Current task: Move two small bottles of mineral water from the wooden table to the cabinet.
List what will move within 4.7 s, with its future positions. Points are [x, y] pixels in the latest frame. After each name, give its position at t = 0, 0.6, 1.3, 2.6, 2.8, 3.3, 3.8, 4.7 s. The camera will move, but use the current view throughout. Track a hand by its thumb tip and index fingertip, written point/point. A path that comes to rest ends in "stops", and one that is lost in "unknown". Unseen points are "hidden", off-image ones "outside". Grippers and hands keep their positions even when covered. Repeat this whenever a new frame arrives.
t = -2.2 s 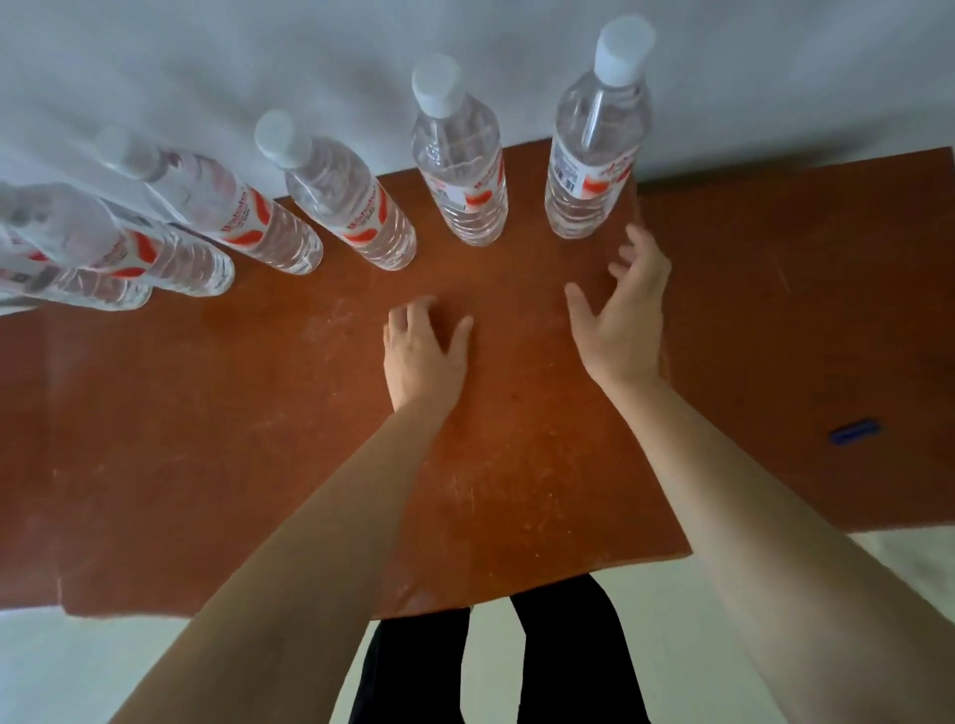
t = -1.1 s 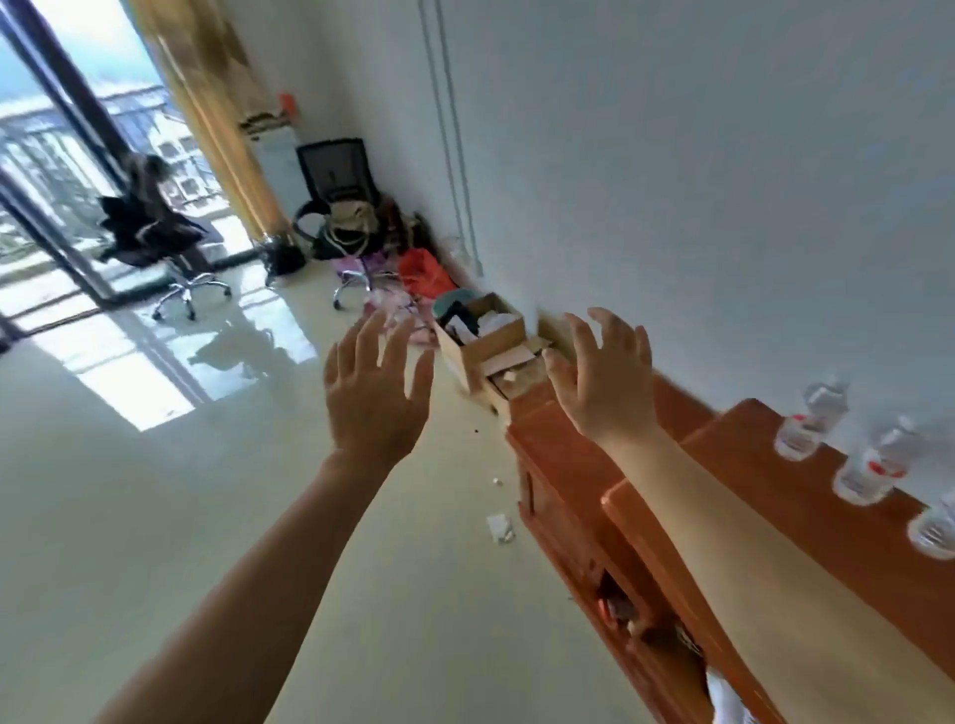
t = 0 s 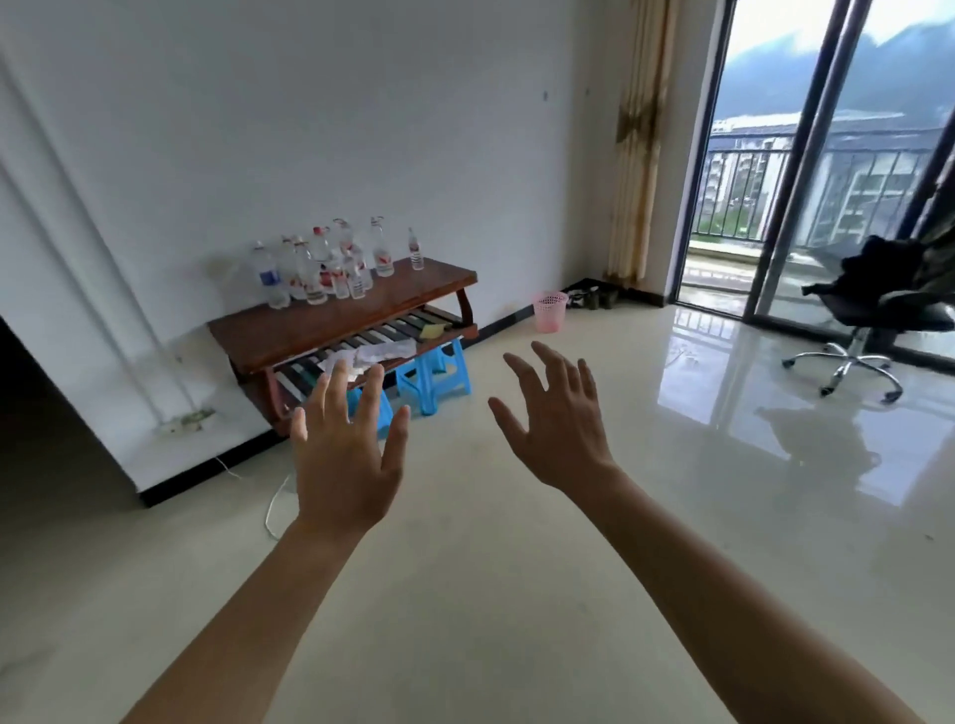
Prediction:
small clear water bottle with white cap: [355, 276] [355, 276] [355, 276] [355, 276] [351, 275] [354, 283] [375, 272] [493, 262]
small clear water bottle with white cap: hidden [361, 268] [361, 268] [361, 268] [361, 268] [367, 269] [413, 268] [480, 297]
left hand: [400, 409]/[374, 373] [335, 285]/[322, 274] [384, 232]/[370, 225] [362, 258]/[340, 256] [363, 263]/[343, 266] [360, 271]/[346, 272] [375, 267]/[364, 260] [481, 274]/[490, 242]
right hand: [499, 398]/[516, 361] [398, 287]/[408, 265] [421, 233]/[429, 216] [371, 247]/[372, 233] [363, 257]/[367, 243] [363, 268]/[369, 256] [405, 266]/[416, 252] [479, 301]/[486, 265]

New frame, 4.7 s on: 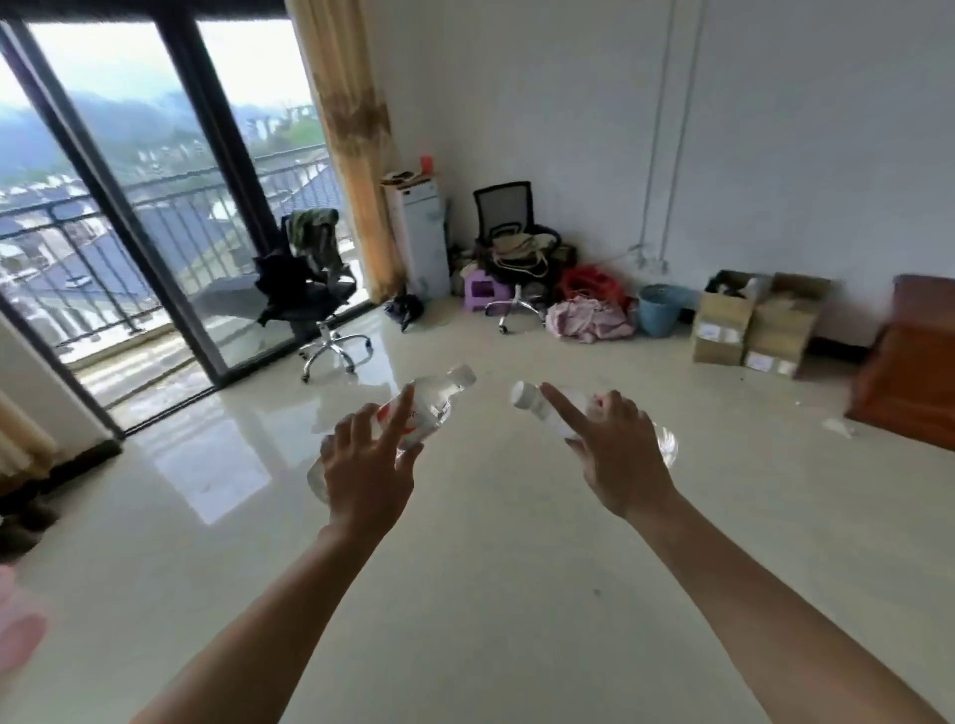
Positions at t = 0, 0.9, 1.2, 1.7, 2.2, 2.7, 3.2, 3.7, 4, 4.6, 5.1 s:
small clear water bottle with white cap: [394, 430] outside outside outside outside outside outside outside outside outside hidden
small clear water bottle with white cap: [594, 424] outside outside outside outside outside outside outside outside outside hidden
left hand: [422, 458]/[407, 388] outside outside outside outside outside outside outside outside outside outside
right hand: [568, 445]/[549, 380] outside outside outside outside outside outside outside outside outside outside

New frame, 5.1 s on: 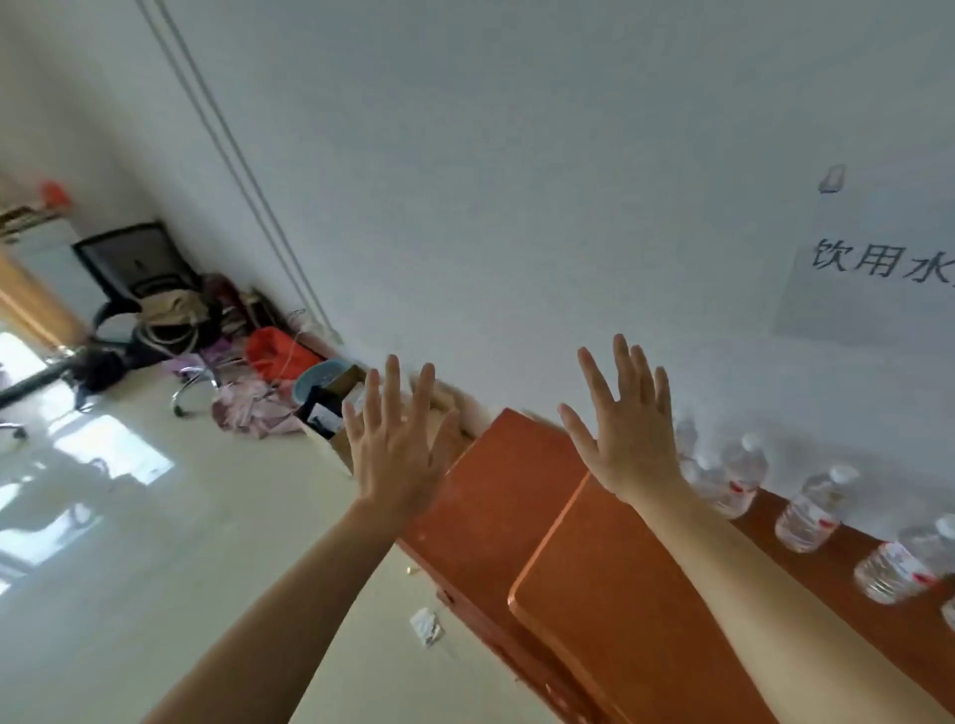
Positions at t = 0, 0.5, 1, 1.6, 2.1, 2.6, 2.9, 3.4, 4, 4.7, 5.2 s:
left hand: [450, 412]/[426, 369] outside unknown
right hand: [563, 405]/[584, 349] outside unknown

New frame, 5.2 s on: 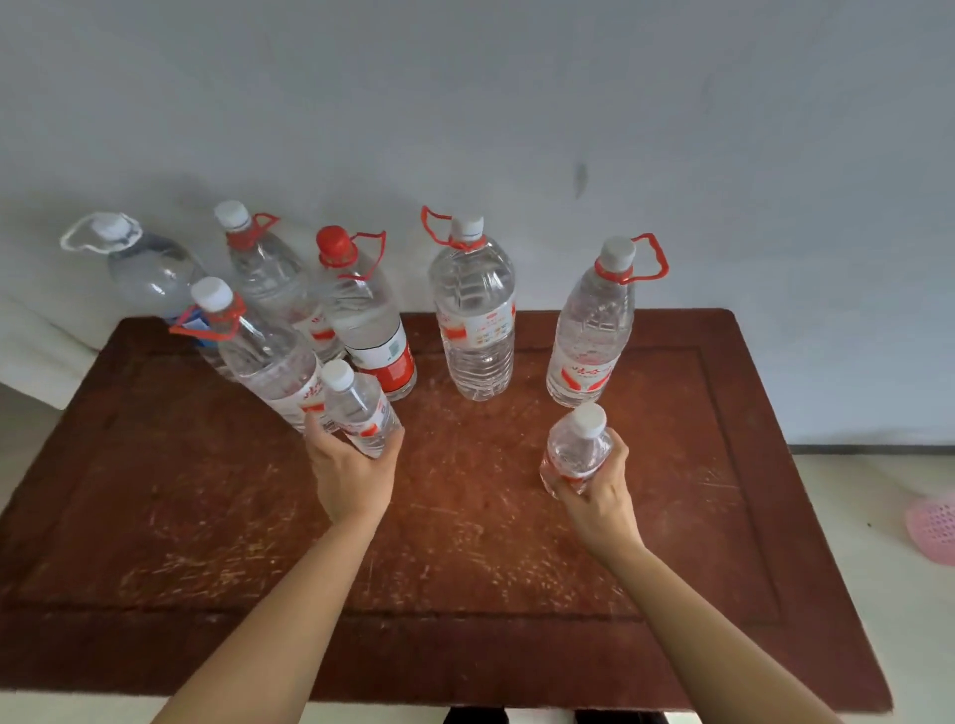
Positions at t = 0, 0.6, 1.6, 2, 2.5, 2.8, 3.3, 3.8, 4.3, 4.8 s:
small clear water bottle with white cap: [576, 449] [573, 487] hidden hidden hidden hidden hidden hidden hidden hidden
left hand: [402, 429]/[315, 409] [411, 426]/[352, 411] unknown
right hand: [546, 471]/[596, 428] [543, 501]/[600, 468] unknown

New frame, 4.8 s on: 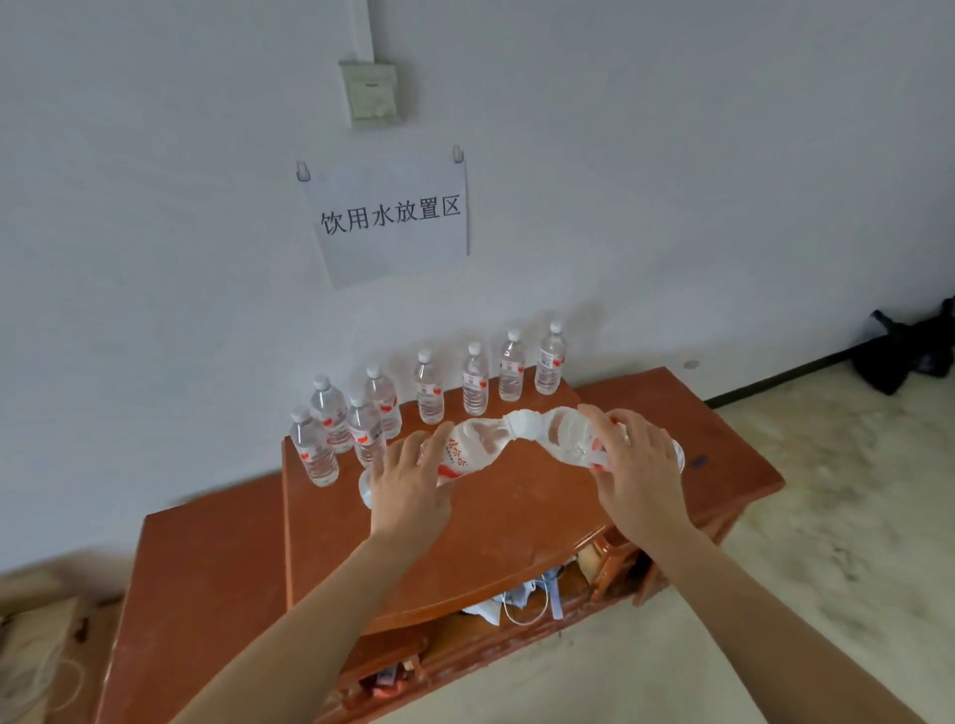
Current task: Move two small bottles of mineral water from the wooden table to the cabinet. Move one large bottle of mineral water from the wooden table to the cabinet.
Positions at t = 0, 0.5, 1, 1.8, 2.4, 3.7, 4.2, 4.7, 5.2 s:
small clear water bottle with white cap: [597, 442] [524, 384] [486, 399] [464, 403] [470, 354] hidden hidden hidden hidden
small clear water bottle with white cap: [443, 455] [445, 411] [428, 420] [415, 419] hidden hidden hidden hidden hidden
left hand: [455, 479]/[443, 425] [459, 426]/[423, 407] [446, 423]/[413, 417] [434, 424]/[397, 420] [345, 384]/[303, 376] unknown
right hand: [596, 475]/[588, 410] [520, 414]/[523, 372] [477, 422]/[488, 392] [457, 424]/[472, 394] [395, 359]/[388, 328] unknown

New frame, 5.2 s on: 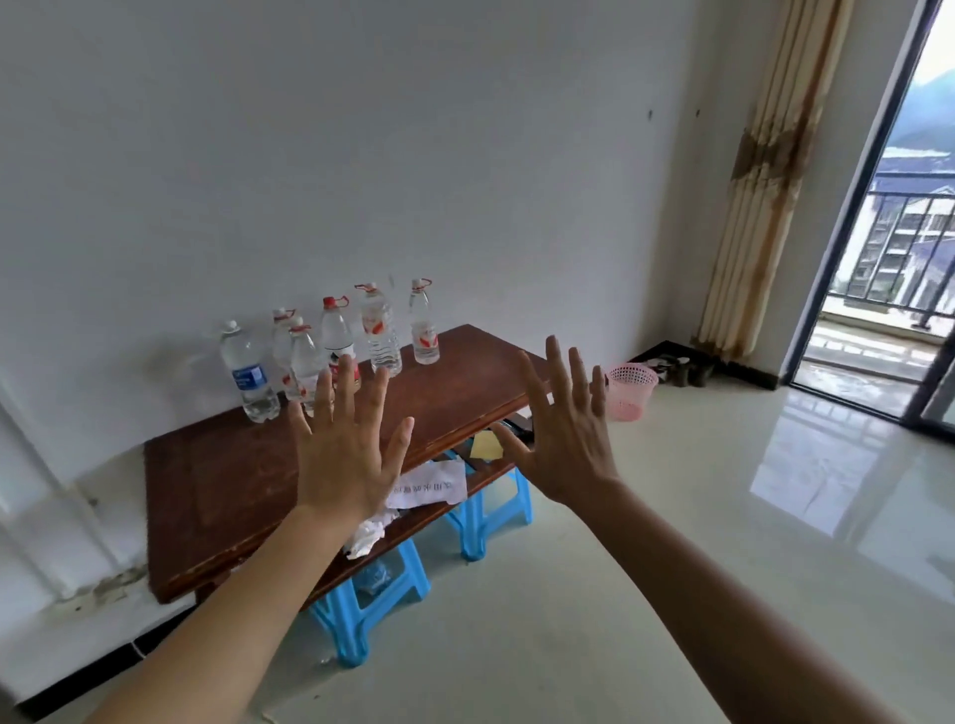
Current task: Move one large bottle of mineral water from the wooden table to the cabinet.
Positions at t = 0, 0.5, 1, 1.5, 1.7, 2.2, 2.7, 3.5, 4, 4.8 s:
large ribbed water bottle with white cap and red handle: [379, 330] [379, 330] [379, 330] [379, 330] [378, 329] [405, 338] [449, 376] [454, 379] [451, 390] [484, 418]
left hand: [406, 422]/[379, 371] [343, 353]/[320, 331] [353, 322]/[336, 310] [365, 322]/[348, 309] [371, 335]/[355, 324] [411, 339]/[390, 322] [435, 366]/[440, 341] [448, 373]/[447, 349] [455, 378]/[441, 352] [455, 402]/[472, 377]
right hand: [494, 421]/[527, 350] [410, 349]/[425, 303] [407, 316]/[422, 283] [364, 289]/[370, 270] [363, 292]/[369, 292] [407, 301]/[411, 299] [487, 355]/[485, 347] [469, 357]/[468, 337] [476, 371]/[458, 348] [487, 402]/[494, 377]

